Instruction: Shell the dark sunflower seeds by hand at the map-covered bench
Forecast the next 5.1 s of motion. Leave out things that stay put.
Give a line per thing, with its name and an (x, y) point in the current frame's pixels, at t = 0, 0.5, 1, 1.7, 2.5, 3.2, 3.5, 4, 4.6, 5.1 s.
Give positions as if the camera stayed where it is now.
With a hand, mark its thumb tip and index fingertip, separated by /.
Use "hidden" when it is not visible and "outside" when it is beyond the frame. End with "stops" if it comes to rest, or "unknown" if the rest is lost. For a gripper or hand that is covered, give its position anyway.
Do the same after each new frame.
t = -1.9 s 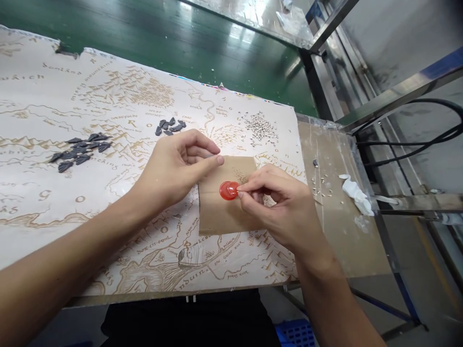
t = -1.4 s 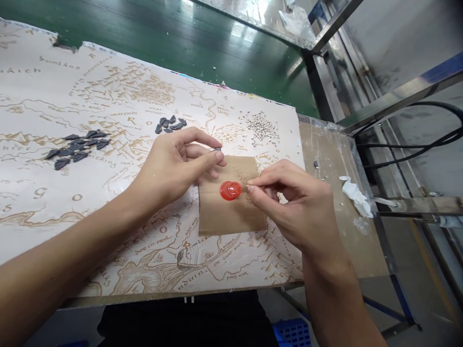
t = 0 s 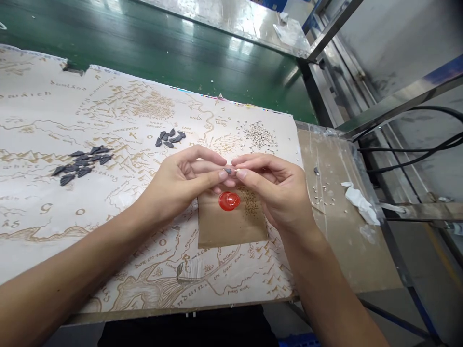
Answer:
small dark seed-shaped piece: (229, 172) (231, 173) (230, 175) (234, 176) (213, 147) (121, 166) (120, 167) (118, 168) stops
left hand: (237, 173)/(226, 165) (238, 176)/(228, 168) (245, 179)/(229, 170) (248, 183)/(236, 181) (210, 151)/(205, 155) (120, 165)/(116, 164) (166, 149)/(170, 142) (181, 160)/(180, 164) (189, 165)/(190, 168) (237, 164)/(238, 161)
right hand: (236, 172)/(239, 170) (234, 174)/(238, 172) (231, 177)/(237, 176) (235, 179)/(242, 178) (270, 144)/(265, 140) (245, 145)/(240, 150) (246, 149)/(246, 155) (249, 149)/(243, 154) (249, 154)/(245, 156) (244, 149)/(247, 151)

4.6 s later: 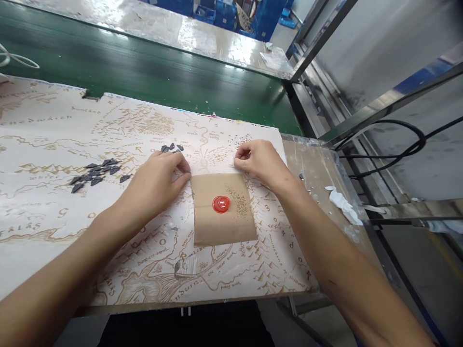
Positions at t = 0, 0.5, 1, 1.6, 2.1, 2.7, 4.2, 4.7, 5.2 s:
small dark seed-shaped piece: hidden hidden hidden hidden (227, 170) (226, 171) (235, 183) stops
left hand: (187, 174)/(187, 176) (226, 172)/(227, 170) (227, 166)/(232, 171) (226, 180)/(230, 181) (225, 173)/(227, 170) (225, 174)/(226, 171) (239, 185)/(237, 179) (244, 185)/(235, 183) (243, 189)/(236, 183)
right hand: (240, 163)/(236, 165) (232, 159)/(235, 161) (229, 162)/(234, 166) (229, 180)/(233, 177) (234, 206)/(231, 211) (237, 199)/(239, 205) (236, 182)/(240, 182) (234, 183)/(237, 184) (234, 184)/(237, 184)

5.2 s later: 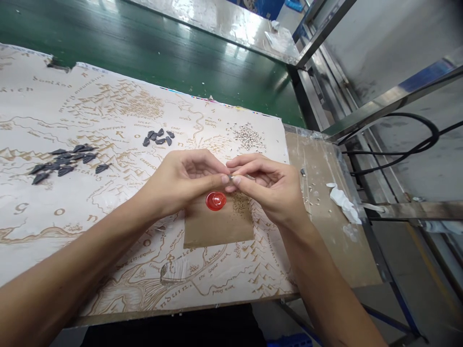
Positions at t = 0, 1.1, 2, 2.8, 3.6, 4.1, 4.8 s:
crumpled white tissue: (344, 203) (341, 189) (248, 212) (260, 220) (261, 206) (251, 220) (245, 213)
small dark seed-shaped piece: (230, 178) (236, 170) hidden (242, 177) (242, 186) (243, 190) (235, 188)
left hand: (242, 185)/(233, 178) (240, 173)/(234, 170) (250, 181)/(236, 168) (247, 178)/(239, 173) (245, 188)/(242, 187) (249, 194)/(245, 187) (246, 184)/(237, 184)
right hand: (231, 179)/(234, 179) (343, 165)/(350, 163) (238, 166)/(242, 175) (245, 172)/(251, 183) (241, 191)/(245, 181) (239, 187)/(245, 188) (234, 190)/(240, 191)

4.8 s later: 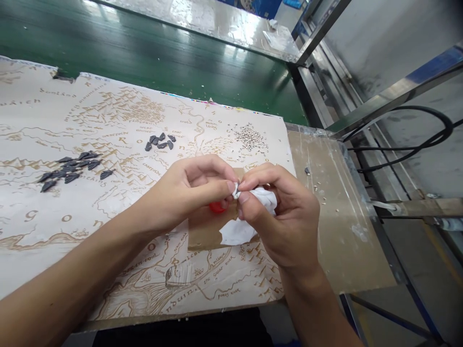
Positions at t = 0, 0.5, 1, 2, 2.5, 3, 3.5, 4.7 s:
crumpled white tissue: (247, 216) (248, 214) (243, 216) (246, 224) (231, 216) (226, 217) (247, 229) (271, 235)
left hand: (247, 186)/(239, 186) (249, 206)/(236, 181) (248, 204)/(223, 183) (257, 193)/(247, 184) (243, 186)/(239, 187) (242, 190)/(235, 186) (247, 183)/(249, 178) (235, 182)/(237, 184)
right hand: (236, 193)/(242, 194) (234, 200)/(232, 185) (225, 205)/(227, 184) (242, 182)/(256, 181) (240, 182)/(241, 182) (238, 187)/(239, 184) (246, 176)/(254, 178) (252, 172)/(264, 204)

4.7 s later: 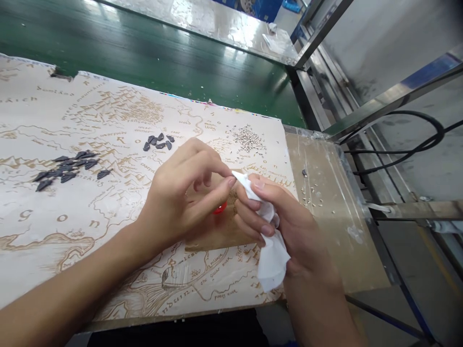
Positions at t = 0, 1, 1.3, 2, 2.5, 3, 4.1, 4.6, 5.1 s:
crumpled white tissue: (268, 236) (306, 213) (384, 201) (352, 205) stops
small dark seed-shaped piece: hidden (229, 167) (220, 143) (117, 171) hidden hidden hidden hidden hidden
left hand: (233, 184)/(235, 185) (226, 171)/(221, 176) (215, 148)/(211, 149) (121, 181)/(107, 178) (115, 171)/(109, 172) (161, 149)/(163, 144) (236, 163)/(233, 161) (241, 173)/(226, 174) (235, 183)/(225, 183)
right hand: (250, 173)/(261, 205) (306, 173)/(316, 177) (374, 187)/(376, 187) (272, 167)/(267, 165) (233, 151)/(227, 154) (230, 155)/(228, 157) (240, 148)/(237, 160) (227, 166)/(229, 168) (223, 182)/(229, 180)

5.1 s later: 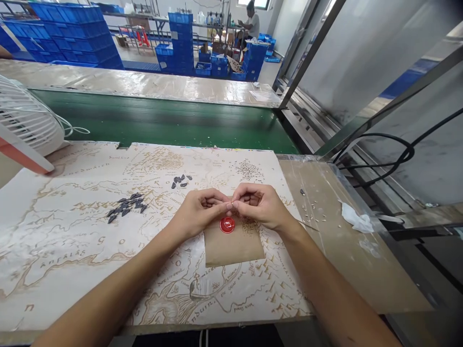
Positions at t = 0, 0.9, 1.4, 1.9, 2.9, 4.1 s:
left hand: (238, 206)/(232, 207) (212, 188)/(211, 183) (216, 189)/(214, 187) (210, 198)/(219, 199) (203, 187)/(207, 185) (231, 200)/(227, 197)
right hand: (229, 206)/(234, 204) (237, 226)/(235, 231) (236, 206)/(236, 209) (236, 202)/(237, 204) (233, 196)/(236, 196) (231, 196)/(232, 197)

